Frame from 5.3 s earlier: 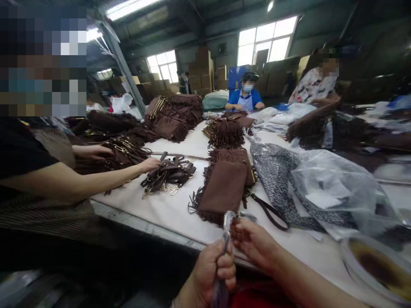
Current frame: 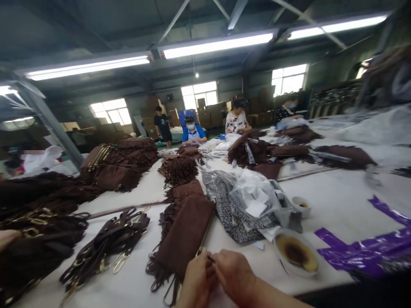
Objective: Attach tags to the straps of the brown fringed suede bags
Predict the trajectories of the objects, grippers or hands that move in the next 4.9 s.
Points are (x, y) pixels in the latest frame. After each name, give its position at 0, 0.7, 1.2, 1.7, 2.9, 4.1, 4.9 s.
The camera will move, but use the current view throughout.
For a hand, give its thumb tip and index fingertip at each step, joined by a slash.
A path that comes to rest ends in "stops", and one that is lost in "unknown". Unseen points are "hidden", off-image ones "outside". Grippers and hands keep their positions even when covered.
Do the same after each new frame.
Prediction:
small clear plastic sleeve: hidden hidden hidden hidden (221, 293) (219, 296) (210, 281)
left hand: (211, 251)/(214, 256) (209, 250)/(209, 252) (208, 250)/(209, 254) (208, 250)/(208, 254) (202, 257)/(202, 262) (201, 255)/(199, 268) (199, 263)/(199, 278)
right hand: (217, 267)/(215, 270) (270, 224)/(270, 225) (259, 212)/(258, 215) unknown

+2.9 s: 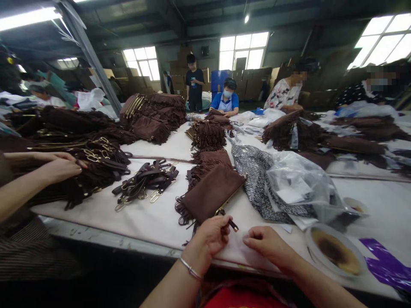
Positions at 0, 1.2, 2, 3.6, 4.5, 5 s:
brown fringed suede bag: (211, 192) (213, 192) (210, 195) (212, 198) (211, 199) (210, 202)
small clear plastic sleeve: (247, 250) (242, 250) (235, 237) (218, 235) (217, 237) (214, 232)
left hand: (229, 216)/(228, 220) (232, 214)/(226, 224) (227, 220)/(224, 231) (214, 224)/(217, 233) (215, 221)/(218, 226) (212, 227)/(217, 233)
right hand: (246, 240)/(255, 247) (243, 240)/(245, 244) (228, 218)/(232, 228) (211, 219)/(213, 225) (219, 222)/(217, 223) (215, 224)/(212, 229)

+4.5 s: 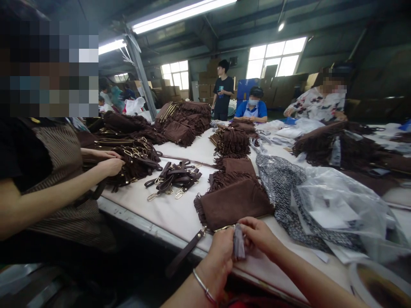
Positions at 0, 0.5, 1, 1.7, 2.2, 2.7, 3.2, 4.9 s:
small clear plastic sleeve: (238, 243) (235, 237) (234, 236) (232, 235) (236, 235) (234, 239) (233, 243) hidden
right hand: (241, 227)/(239, 228) (237, 229)/(233, 233) (247, 217)/(234, 208) (252, 234)/(240, 228) (372, 264)/(359, 256) (244, 242)/(239, 245) (242, 242)/(239, 246) outside

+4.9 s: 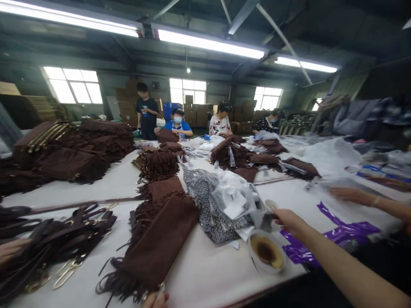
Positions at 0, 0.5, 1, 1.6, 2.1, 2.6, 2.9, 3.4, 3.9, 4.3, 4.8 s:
brown fringed suede bag: hidden hidden (160, 239) (152, 248) (154, 248) (155, 248) (157, 249) (155, 250) (145, 260) (139, 262) (133, 263)
small clear plastic sleeve: hidden hidden (158, 293) outside outside outside outside outside outside outside outside
right hand: (270, 205)/(272, 212) (271, 211)/(272, 215) (254, 241)/(257, 243) (160, 299)/(171, 302) (159, 301)/(170, 300) (169, 307)/outside outside outside outside (160, 296)/outside (148, 296)/(150, 306)

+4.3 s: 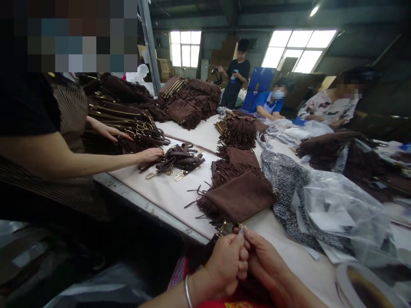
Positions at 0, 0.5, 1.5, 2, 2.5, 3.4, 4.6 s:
brown fringed suede bag: (240, 196) (240, 194) (254, 171) (257, 170) (257, 170) (257, 170) (250, 171)
small clear plastic sleeve: (241, 234) (244, 235) (249, 204) (252, 205) stops
right hand: (243, 227)/(238, 236) (241, 222)/(238, 227) (260, 206)/(257, 200) (273, 238)/(266, 234) (292, 241)/(282, 233) (299, 220)/(295, 225) (264, 217)/(265, 230)

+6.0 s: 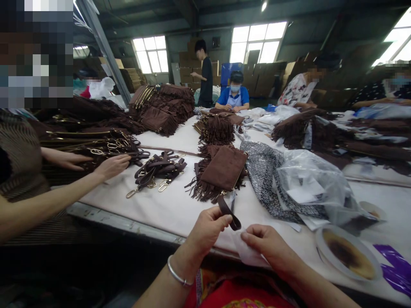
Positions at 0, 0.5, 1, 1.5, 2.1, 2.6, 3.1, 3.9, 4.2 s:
long clear plastic sleeve: (247, 249) (249, 251) (248, 248) (239, 234) (214, 232) (225, 248) (219, 252) (230, 241) (232, 240)
left hand: (233, 218)/(234, 218) (235, 223)/(236, 223) (233, 229)/(236, 233) (227, 218)/(229, 221) (219, 192)/(220, 195) (226, 218)/(223, 227) (224, 223)/(223, 227) (220, 197)/(225, 204) (223, 193)/(224, 196)
right hand: (240, 234)/(250, 244) (240, 234)/(237, 234) (240, 225)/(237, 231) (233, 216)/(236, 226) (219, 200)/(223, 207) (221, 227)/(222, 219) (226, 212)/(223, 212) (227, 205)/(224, 206) (227, 207)/(225, 210)

